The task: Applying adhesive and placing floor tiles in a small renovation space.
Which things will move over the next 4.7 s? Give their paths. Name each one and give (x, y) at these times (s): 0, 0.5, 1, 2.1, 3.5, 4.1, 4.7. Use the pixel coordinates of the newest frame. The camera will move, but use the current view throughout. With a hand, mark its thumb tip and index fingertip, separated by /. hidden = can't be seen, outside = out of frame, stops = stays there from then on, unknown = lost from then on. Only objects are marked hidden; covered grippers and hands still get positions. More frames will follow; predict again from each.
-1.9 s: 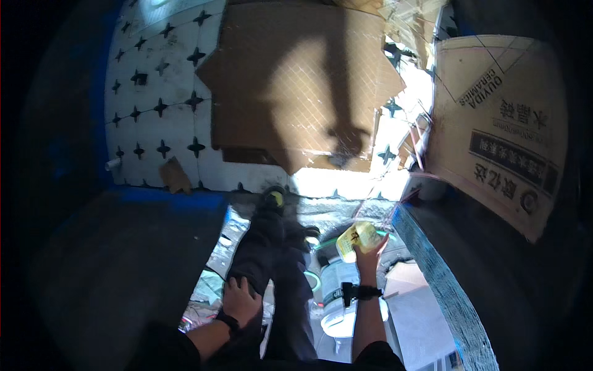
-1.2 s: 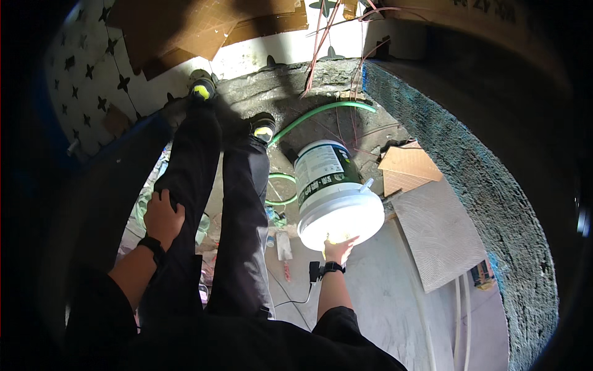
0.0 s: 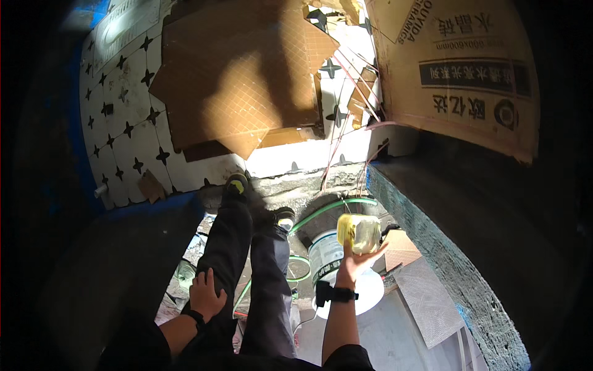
yellow translucent plastic scoop: (359, 233) (349, 161) (346, 155) (311, 138) (351, 229) (324, 282) (325, 266)
left hand: (223, 292)/(210, 269) (217, 288)/(206, 265) (217, 284)/(208, 260) (213, 281)/(206, 267) (203, 216)/(206, 220) (115, 253)/(118, 265) (107, 315)/(106, 291)
right hand: (348, 244)/(388, 242) (330, 160)/(366, 145) (329, 155)/(358, 131) (287, 120)/(325, 107) (351, 295)/(400, 275) (348, 343)/(357, 351) (346, 341)/(327, 343)

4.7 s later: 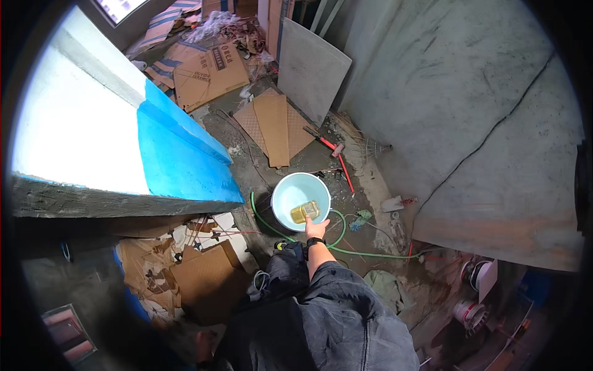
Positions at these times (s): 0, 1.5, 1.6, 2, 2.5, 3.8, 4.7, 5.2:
yellow translucent plastic scoop: (305, 212) (316, 203) (316, 203) (316, 203) (316, 203) hidden hidden hidden
left hand: (209, 337)/(209, 335) (117, 284)/(113, 279) (104, 283)/(100, 278) unknown
right hand: (307, 217)/(331, 220) (334, 274)/(338, 276) (335, 272)/(339, 275) (324, 238)/(326, 241) (308, 213)/(309, 212) (132, 295)/(131, 305) (198, 360)/(182, 339) (203, 358)/(198, 351)

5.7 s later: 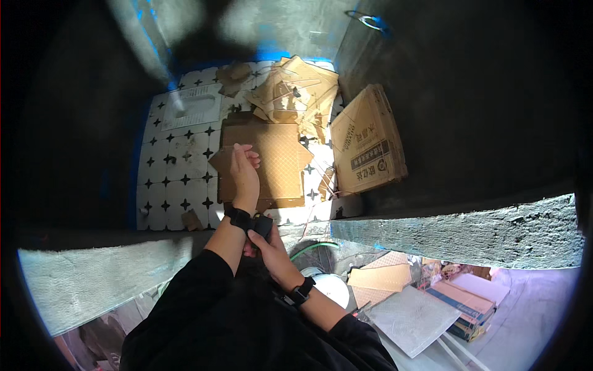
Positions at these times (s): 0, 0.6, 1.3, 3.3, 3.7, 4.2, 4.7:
left hand: (234, 146)/(251, 148) (199, 137)/(202, 142) (192, 164)/(192, 166) (368, 94)/(372, 83) (367, 97)/(371, 86) (289, 157)/(288, 155) (234, 183)/(228, 179)
right hand: (253, 231)/(262, 216) (323, 218)/(317, 219) (366, 190)/(362, 193) (376, 124)/(383, 120) (371, 118)/(377, 108) (368, 127)/(370, 122) (332, 133)/(335, 135)

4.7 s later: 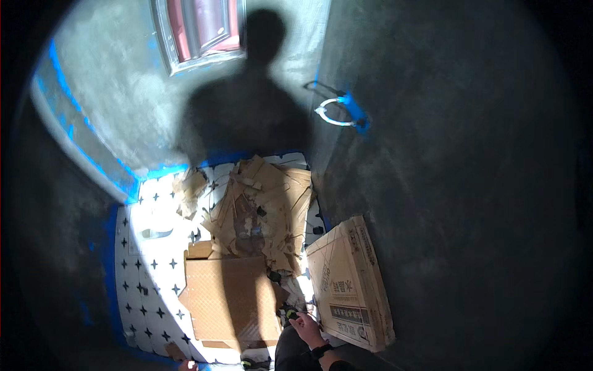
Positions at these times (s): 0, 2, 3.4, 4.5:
left hand: (195, 363)/(189, 357) (204, 356)/(201, 355) outside unknown
right hand: (291, 321)/(297, 316) (303, 309)/(299, 304) (169, 358)/(170, 349) outside

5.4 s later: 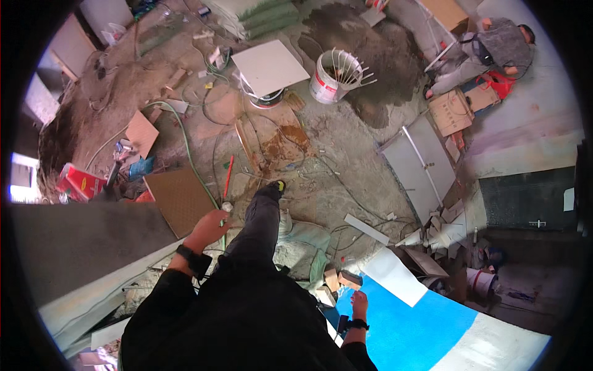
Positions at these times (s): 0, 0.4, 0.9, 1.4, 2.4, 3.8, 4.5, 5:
left hand: (227, 226)/(226, 218) (258, 112)/(260, 116) (292, 95)/(299, 89) (319, 108)/(315, 104) (274, 132)/(265, 136) (189, 180)/(197, 185) (150, 130)/(153, 136) (114, 65)/(115, 66)
right hand: (351, 294)/(351, 294) (358, 229)/(362, 229) (367, 140)/(366, 133) (398, 90)/(394, 91) (358, 115)/(359, 119) (237, 8)/(241, 10) (258, 3)/(263, 5) (214, 8)/(218, 10)

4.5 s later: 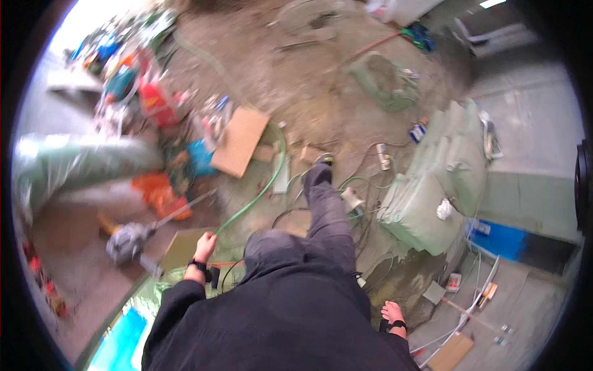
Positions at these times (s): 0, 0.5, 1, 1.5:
left hand: (215, 236)/(212, 236) (291, 101)/(291, 101) (318, 59)/(315, 60) (372, 53)/(365, 55)
right hand: (386, 302)/(385, 303) (397, 220)/(395, 222) (379, 197)/(374, 200) (411, 136)/(411, 138)

